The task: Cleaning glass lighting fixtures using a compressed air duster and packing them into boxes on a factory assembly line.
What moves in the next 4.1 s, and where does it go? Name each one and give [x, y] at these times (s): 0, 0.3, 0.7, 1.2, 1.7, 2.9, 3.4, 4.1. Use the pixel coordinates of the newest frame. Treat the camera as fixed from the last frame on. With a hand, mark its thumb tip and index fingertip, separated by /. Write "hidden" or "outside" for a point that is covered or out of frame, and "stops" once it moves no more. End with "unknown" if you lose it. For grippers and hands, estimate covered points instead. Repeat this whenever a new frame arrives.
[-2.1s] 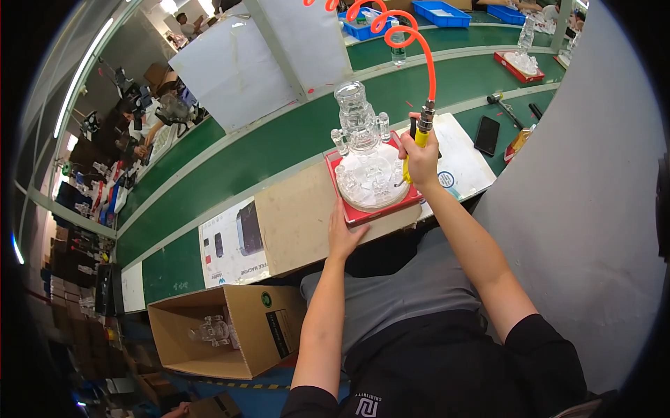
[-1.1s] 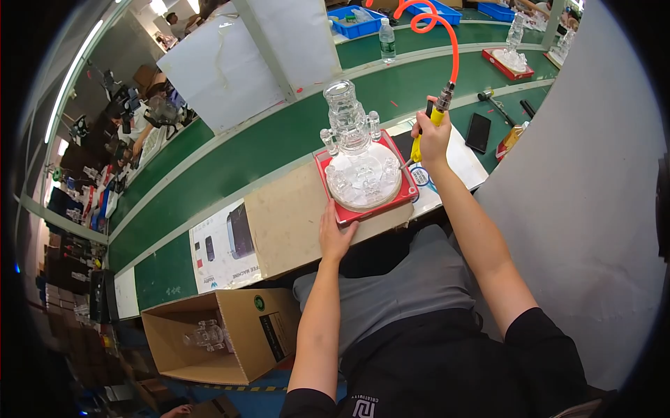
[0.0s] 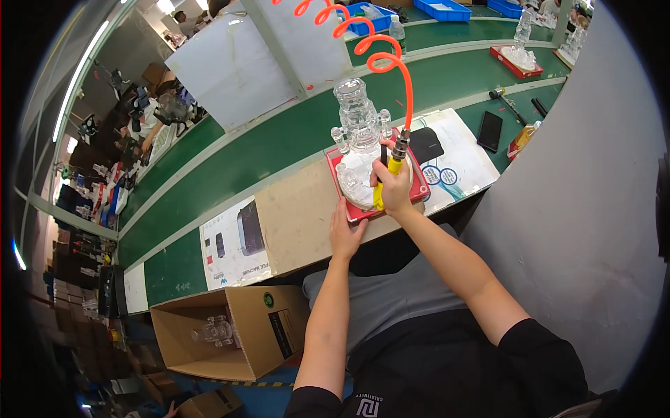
yellow air gun with orange coiled hose: [389, 176] [399, 176] [447, 147] [428, 115] [399, 106] [414, 178] [468, 159] [471, 161]
left hand: [366, 220]/[343, 198] [365, 220]/[343, 197] [365, 217]/[343, 198] [357, 217]/[343, 200] [358, 218]/[345, 202] [364, 219]/[342, 198] [365, 218]/[342, 198] [377, 233]/[373, 209]
right hand: [376, 162]/[382, 142] [385, 162]/[391, 144] [437, 133]/[442, 116] [424, 99]/[431, 91] [396, 90]/[399, 84] [402, 164]/[403, 142] [458, 146]/[464, 129] [461, 151]/[463, 132]

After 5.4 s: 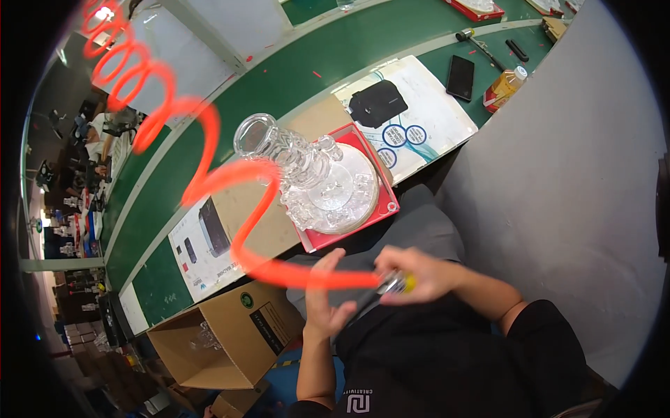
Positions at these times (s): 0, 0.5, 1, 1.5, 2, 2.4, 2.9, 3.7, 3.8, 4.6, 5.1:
yellow air gun with orange coiled hose: [398, 283] [348, 311] [348, 312] [347, 316] [348, 316] [344, 315] [360, 295] [388, 249] [389, 250] [453, 182] [418, 174]
clear glass fixture on red tray: [319, 181] [319, 181] [319, 181] [319, 181] [319, 181] [319, 181] [319, 181] [326, 179] [326, 179] [297, 203] [297, 204]
left hand: [361, 295]/[341, 259] [318, 328]/[318, 300] [318, 327]/[318, 301] [322, 331]/[321, 308] [325, 329]/[321, 304] [323, 330]/[295, 295] [360, 311]/[337, 278] [300, 139]/[271, 104] [299, 139]/[271, 105] [250, 148]/[204, 153] [247, 153]/[207, 156]
right hand: [386, 304]/[382, 275] [401, 211]/[410, 216] [412, 198]/[409, 197] [402, 198]/[397, 203] [481, 216]/[477, 208] [459, 204]/[455, 196] [380, 335]/[340, 276] [366, 251]/[355, 230] [367, 248]/[358, 226] [453, 186]/[457, 173] [417, 181]/[427, 167]

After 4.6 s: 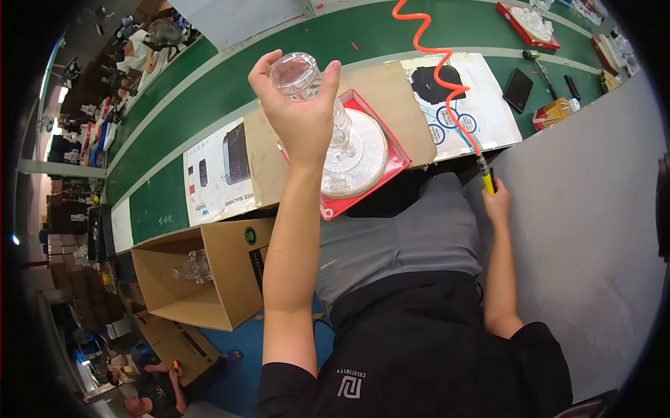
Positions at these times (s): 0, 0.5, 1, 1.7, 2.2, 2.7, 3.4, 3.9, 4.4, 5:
yellow air gun with orange coiled hose: [488, 181] [460, 161] [440, 152] [276, 158] hidden hidden hidden hidden hidden hidden
clear glass fixture on red tray: [343, 146] [343, 147] [343, 130] [327, 115] [203, 135] [191, 251] [180, 266] [240, 262] [267, 259] [266, 261]
open cardboard packing box: [201, 272] [201, 272] [201, 272] [201, 272] [201, 272] [182, 259] [209, 269] [208, 267] [211, 271] [208, 274]
left hand: [336, 65]/[282, 55] [328, 70]/[285, 59] [344, 67]/[313, 41] [260, 98]/[234, 57] [196, 297]/[177, 310] [207, 308]/[207, 303] [198, 313]/[202, 313] [198, 306]/[199, 308] [202, 312]/[201, 313] [197, 313]/[197, 313]
right hand: [485, 186]/[491, 176] [455, 169]/[467, 161] [457, 162]/[451, 158] [325, 79]/[321, 19] [134, 50]/[132, 8] [102, 118]/[100, 125] [113, 234]/[104, 225] [179, 278]/[174, 271] [201, 271]/[199, 265] [202, 289]/[213, 269]

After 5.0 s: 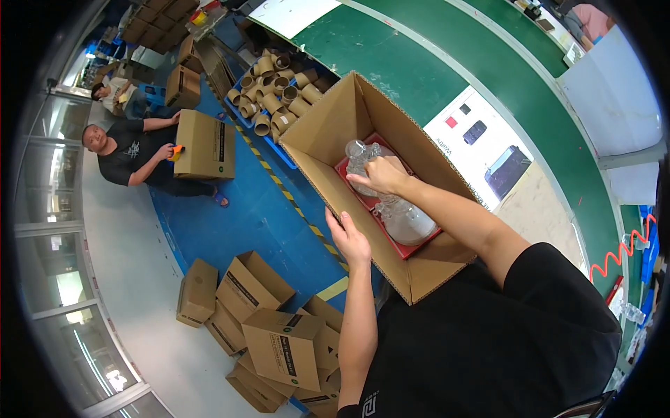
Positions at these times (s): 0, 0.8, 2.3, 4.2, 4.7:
open cardboard packing box: [381, 188] [394, 186] [238, 234] [229, 232] hidden
empty brown cardboard box: [285, 348] [285, 348] [285, 348] [266, 338] [310, 355]
empty brown cardboard box: [253, 286] [253, 286] [253, 286] [253, 288] [260, 270]
left hand: [342, 212]/[329, 202] [353, 210]/[338, 199] [345, 346]/[350, 341] [316, 352]/[326, 347] [326, 307]/[329, 305]
right hand: [352, 183]/[377, 179] [424, 232]/[429, 228] [237, 240]/[233, 233] [255, 272]/[262, 271] [227, 285]/[232, 283]

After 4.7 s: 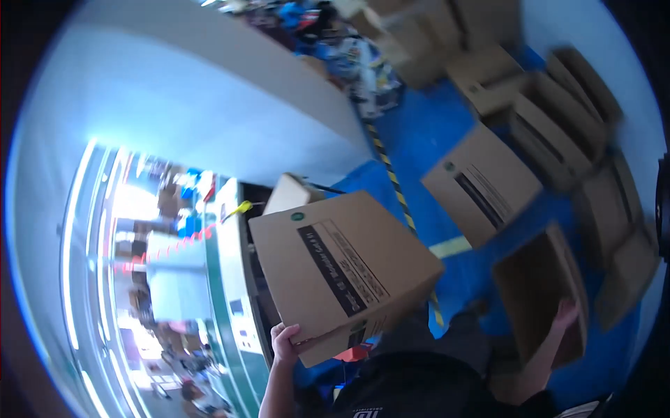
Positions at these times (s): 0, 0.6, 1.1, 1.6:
empty brown cardboard box: [340, 274] [278, 317] [262, 317] [276, 334]
empty brown cardboard box: [541, 298] [508, 235] [454, 182] [411, 175]
left hand: [298, 329]/[304, 326] [292, 393]/[291, 396] [268, 377]/[263, 367] [258, 390]/[254, 379]
right hand: [581, 302]/[577, 298] [529, 223]/[527, 226] [428, 151]/[432, 153] [372, 158]/[377, 159]

